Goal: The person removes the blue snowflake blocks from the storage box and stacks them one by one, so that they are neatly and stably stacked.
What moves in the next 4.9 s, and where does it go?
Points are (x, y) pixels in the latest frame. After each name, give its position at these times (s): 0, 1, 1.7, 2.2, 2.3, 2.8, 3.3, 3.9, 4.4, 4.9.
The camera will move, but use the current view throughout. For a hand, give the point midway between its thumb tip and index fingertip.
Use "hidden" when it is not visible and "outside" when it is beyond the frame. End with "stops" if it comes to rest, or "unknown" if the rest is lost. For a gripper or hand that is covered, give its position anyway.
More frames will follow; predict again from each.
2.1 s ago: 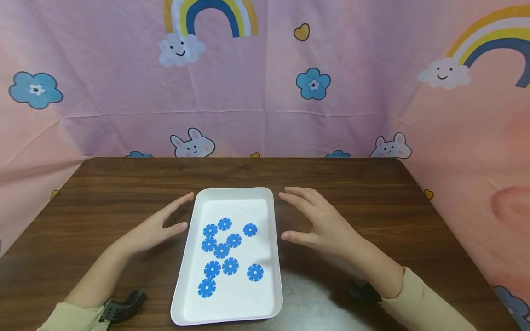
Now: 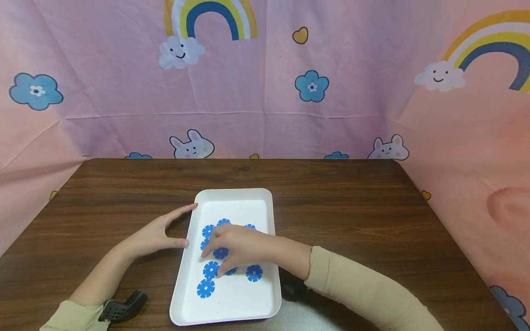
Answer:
blue snowflake block: (211, 269) (212, 271) (213, 271) (215, 264) (216, 263) (225, 250) (245, 235) (272, 225) (290, 224) (300, 226)
right hand: (200, 268) (201, 273) (201, 273) (204, 266) (206, 264) (216, 250) (237, 237) (265, 227) (282, 226) (291, 227)

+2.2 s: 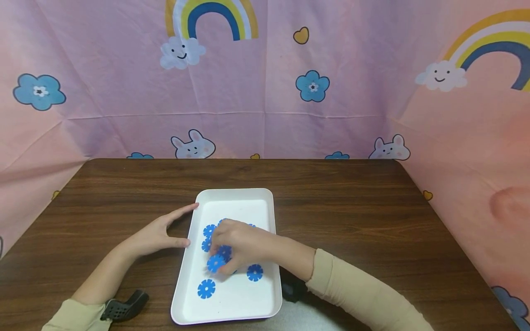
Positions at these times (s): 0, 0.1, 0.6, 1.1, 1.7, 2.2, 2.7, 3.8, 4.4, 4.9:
blue snowflake block: (216, 264) (217, 262) (226, 249) (246, 235) (273, 225) (291, 224) (301, 225) (305, 228) stops
right hand: (205, 266) (206, 263) (217, 250) (238, 237) (265, 226) (283, 226) (292, 227) (296, 229) (287, 225) (251, 242)

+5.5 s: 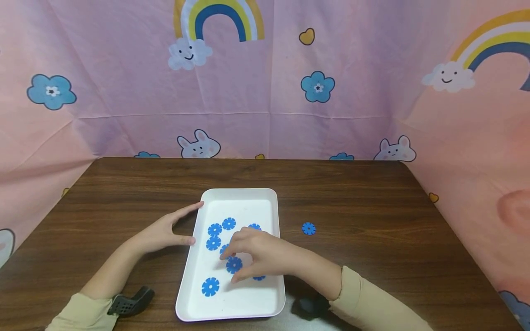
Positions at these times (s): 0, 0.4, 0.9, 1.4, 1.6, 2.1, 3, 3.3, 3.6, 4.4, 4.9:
blue snowflake block: (210, 287) (210, 287) (210, 287) (210, 287) (210, 287) (212, 290) (222, 279) (230, 270) (240, 262) (279, 245) (296, 236)
right hand: (218, 272) (206, 282) (202, 286) (200, 289) (201, 289) (201, 291) (212, 279) (220, 272) (230, 265) (269, 246) (286, 239)

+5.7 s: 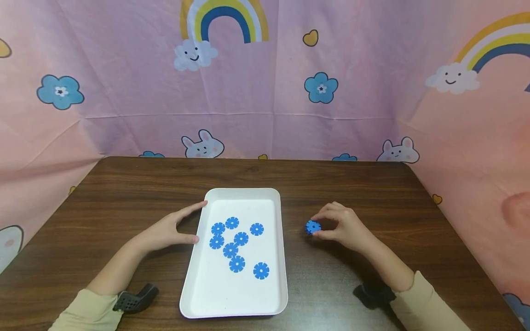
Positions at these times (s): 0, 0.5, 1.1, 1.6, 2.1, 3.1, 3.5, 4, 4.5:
right hand: (304, 229) (302, 229) (303, 229) (302, 229) (302, 229) (300, 216) (280, 221) (245, 244) (227, 260)

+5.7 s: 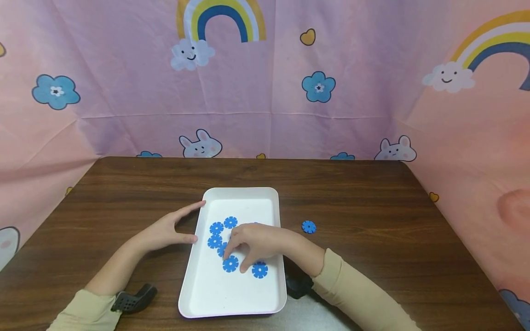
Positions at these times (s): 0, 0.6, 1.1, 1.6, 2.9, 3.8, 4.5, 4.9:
blue snowflake block: (230, 264) (235, 266) (235, 262) (245, 248) (304, 228) (310, 226) stops
right hand: (222, 266) (223, 267) (224, 265) (237, 250) (295, 230) (301, 228) stops

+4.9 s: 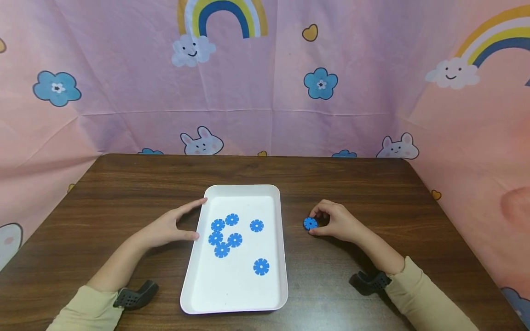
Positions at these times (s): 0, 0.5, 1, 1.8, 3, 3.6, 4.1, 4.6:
right hand: (301, 226) (301, 226) (299, 220) (257, 249) (248, 270) (250, 271) (251, 268) (251, 273)

